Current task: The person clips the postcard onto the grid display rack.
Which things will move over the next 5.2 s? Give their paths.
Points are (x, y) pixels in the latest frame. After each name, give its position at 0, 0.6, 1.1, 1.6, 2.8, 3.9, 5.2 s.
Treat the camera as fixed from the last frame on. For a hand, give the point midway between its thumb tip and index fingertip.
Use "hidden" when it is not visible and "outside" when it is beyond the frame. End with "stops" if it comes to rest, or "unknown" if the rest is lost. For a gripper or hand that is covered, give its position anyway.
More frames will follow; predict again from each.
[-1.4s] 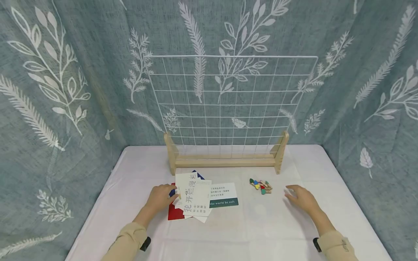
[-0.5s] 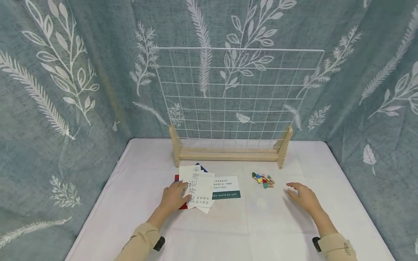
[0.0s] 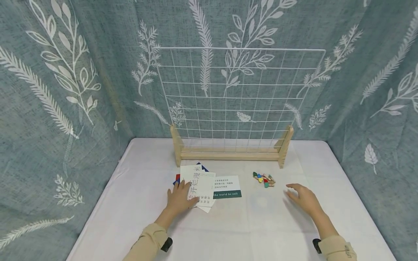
cream postcard with gray Chinese lettering: (202, 190) (203, 189) (204, 189) (202, 188) (199, 187) (198, 181) (204, 180)
right hand: (276, 188) (273, 186) (272, 186) (268, 185) (262, 178) (255, 177) (251, 175)

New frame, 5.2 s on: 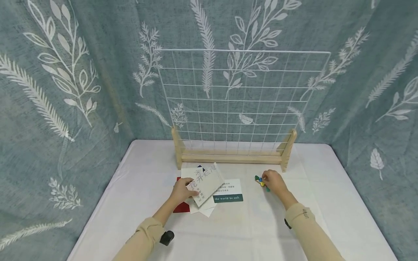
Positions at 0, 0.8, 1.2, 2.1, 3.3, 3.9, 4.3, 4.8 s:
cream postcard with gray Chinese lettering: (205, 184) (208, 184) (206, 184) (203, 182) (206, 176) (198, 178) (199, 180) (193, 181)
left hand: (190, 186) (190, 187) (189, 187) (185, 183) (185, 171) (185, 168) (182, 171) (179, 168)
right hand: (253, 179) (251, 181) (253, 183) (251, 179) (253, 178) (249, 178) (245, 179) (244, 177)

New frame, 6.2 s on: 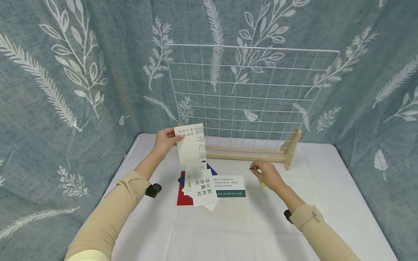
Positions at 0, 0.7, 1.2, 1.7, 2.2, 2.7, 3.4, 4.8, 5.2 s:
cream postcard with gray Chinese lettering: (191, 144) (191, 119) (190, 108) (189, 98) (186, 86) (183, 78) (186, 72) stops
wooden clip with blue heart: (252, 169) (249, 162) (247, 142) (241, 128) (229, 108) (223, 92) (215, 59) (207, 50) (205, 51)
left hand: (175, 133) (175, 109) (175, 97) (174, 88) (170, 74) (168, 66) (170, 62) stops
right hand: (241, 168) (238, 162) (236, 144) (231, 131) (216, 111) (212, 97) (209, 60) (203, 52) (201, 53)

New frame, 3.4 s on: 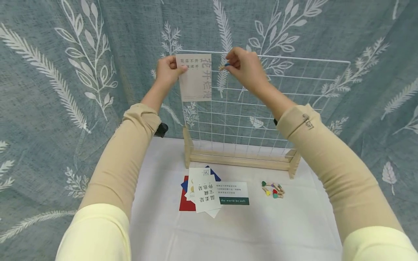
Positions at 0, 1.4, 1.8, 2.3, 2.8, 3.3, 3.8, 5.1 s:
wooden clip with blue heart: (224, 66) (216, 57) (214, 57) (214, 60) stops
left hand: (179, 67) (180, 66) (181, 65) (182, 64) (180, 64) (178, 63) (173, 69) (188, 86)
right hand: (218, 67) (212, 58) (210, 60) (209, 62) (211, 61) (216, 63) (218, 73) (238, 93)

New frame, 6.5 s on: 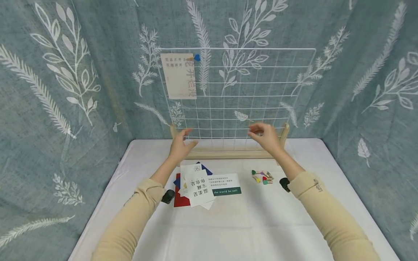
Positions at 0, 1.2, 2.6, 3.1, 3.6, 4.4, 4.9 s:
left hand: (187, 135) (193, 171) (193, 186) (193, 186) (194, 180) (189, 185) (183, 182)
right hand: (239, 131) (246, 155) (253, 169) (250, 170) (253, 169) (255, 170) (258, 172)

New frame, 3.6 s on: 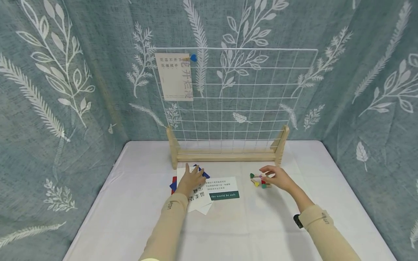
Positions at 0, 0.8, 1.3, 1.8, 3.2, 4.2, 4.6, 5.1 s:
white postcard with bold black Chinese characters: (198, 193) (195, 193) (188, 191) (188, 193) (186, 170) (192, 158) (196, 152) (202, 152)
left hand: (191, 184) (186, 188) (180, 185) (177, 183) (174, 166) (181, 154) (184, 149) (189, 151)
right hand: (251, 173) (254, 173) (257, 175) (257, 177) (253, 183) (247, 184) stops

